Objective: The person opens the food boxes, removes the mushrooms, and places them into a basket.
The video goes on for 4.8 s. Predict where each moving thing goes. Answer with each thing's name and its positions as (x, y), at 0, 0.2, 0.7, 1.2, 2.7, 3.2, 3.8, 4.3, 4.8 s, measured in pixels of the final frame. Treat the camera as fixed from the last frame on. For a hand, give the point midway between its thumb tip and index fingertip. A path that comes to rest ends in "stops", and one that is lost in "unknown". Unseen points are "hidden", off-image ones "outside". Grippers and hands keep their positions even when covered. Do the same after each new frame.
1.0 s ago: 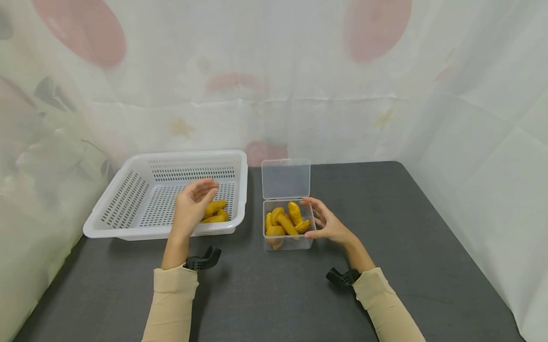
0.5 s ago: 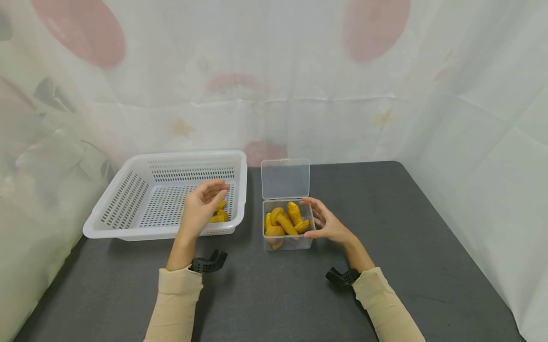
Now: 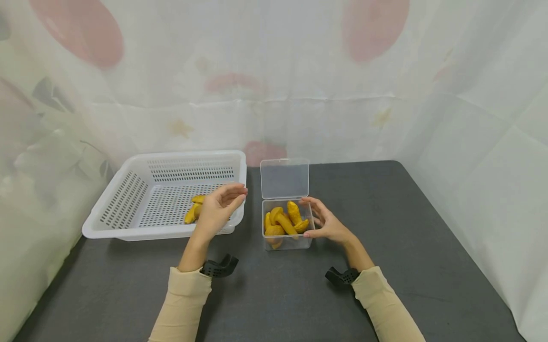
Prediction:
yellow toy mushroom: (283, 220) (283, 220) (283, 220) (283, 220) (282, 219) (280, 215) (267, 206) (244, 197) (230, 194)
left hand: (238, 193) (245, 196) (265, 206) (273, 211) (270, 209) (263, 203) (247, 194) (224, 187) (209, 184)

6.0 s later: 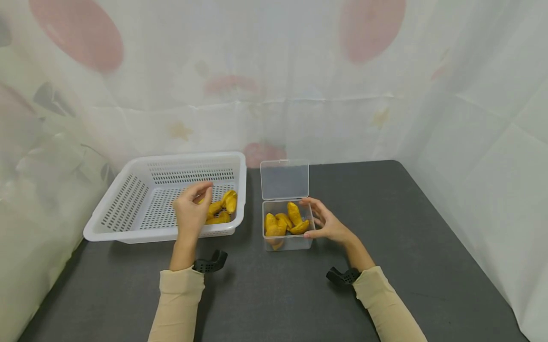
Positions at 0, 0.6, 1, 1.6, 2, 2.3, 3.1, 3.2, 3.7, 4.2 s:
left hand: (205, 186) (229, 188) (252, 197) (277, 206) (286, 208) (288, 208) (290, 217) (290, 218) (289, 217) (287, 213)

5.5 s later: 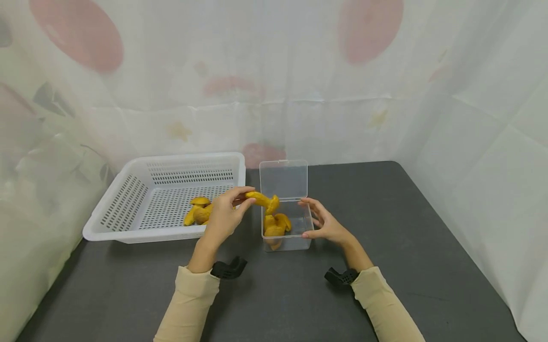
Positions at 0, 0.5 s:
yellow toy mushroom: (264, 201) (243, 198)
left hand: (249, 197) (224, 194)

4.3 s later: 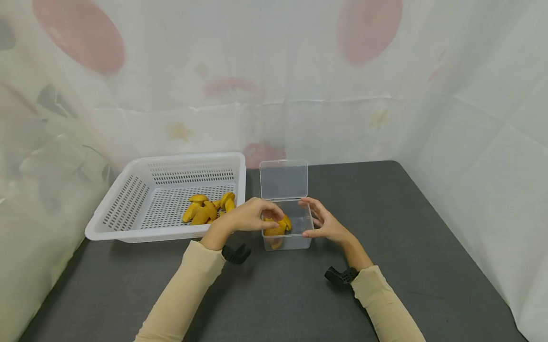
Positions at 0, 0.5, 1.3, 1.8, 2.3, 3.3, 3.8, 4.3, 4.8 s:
yellow toy mushroom: (272, 229) (274, 229) (280, 226) (282, 220) (276, 209) (240, 198) (225, 199) (223, 215) (225, 215)
left hand: (274, 224) (277, 229) (277, 228) (277, 222) (271, 213) (234, 201) (219, 202) (217, 206) (222, 205)

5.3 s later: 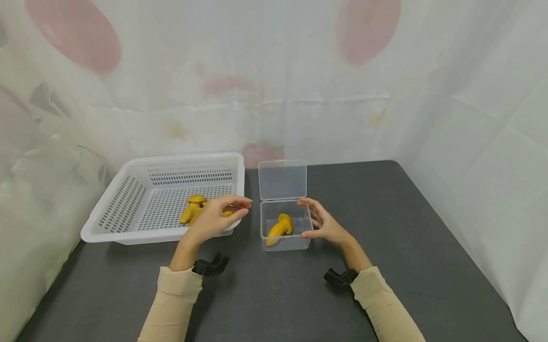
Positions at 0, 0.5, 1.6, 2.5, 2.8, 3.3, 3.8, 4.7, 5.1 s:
yellow toy mushroom: (278, 229) (278, 229) (278, 229) (283, 230) (285, 230) (289, 227) (290, 219) (281, 211) (274, 208)
left hand: (243, 210) (265, 214) (285, 216) (283, 220) (285, 222) (286, 217) (281, 207) (269, 197) (261, 194)

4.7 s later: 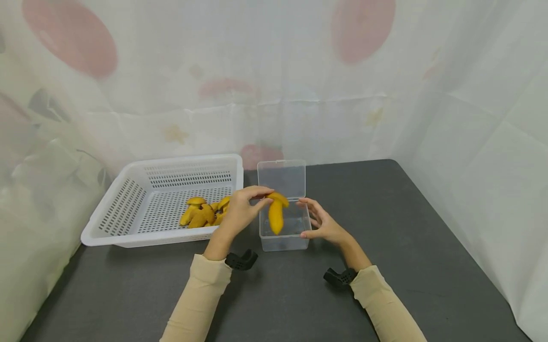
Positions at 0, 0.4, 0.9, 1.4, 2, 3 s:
yellow toy mushroom: (276, 212) (269, 209) (261, 207) (252, 205) (239, 203) (218, 195)
left hand: (268, 198) (259, 195) (250, 192) (239, 191) (222, 189) (201, 183)

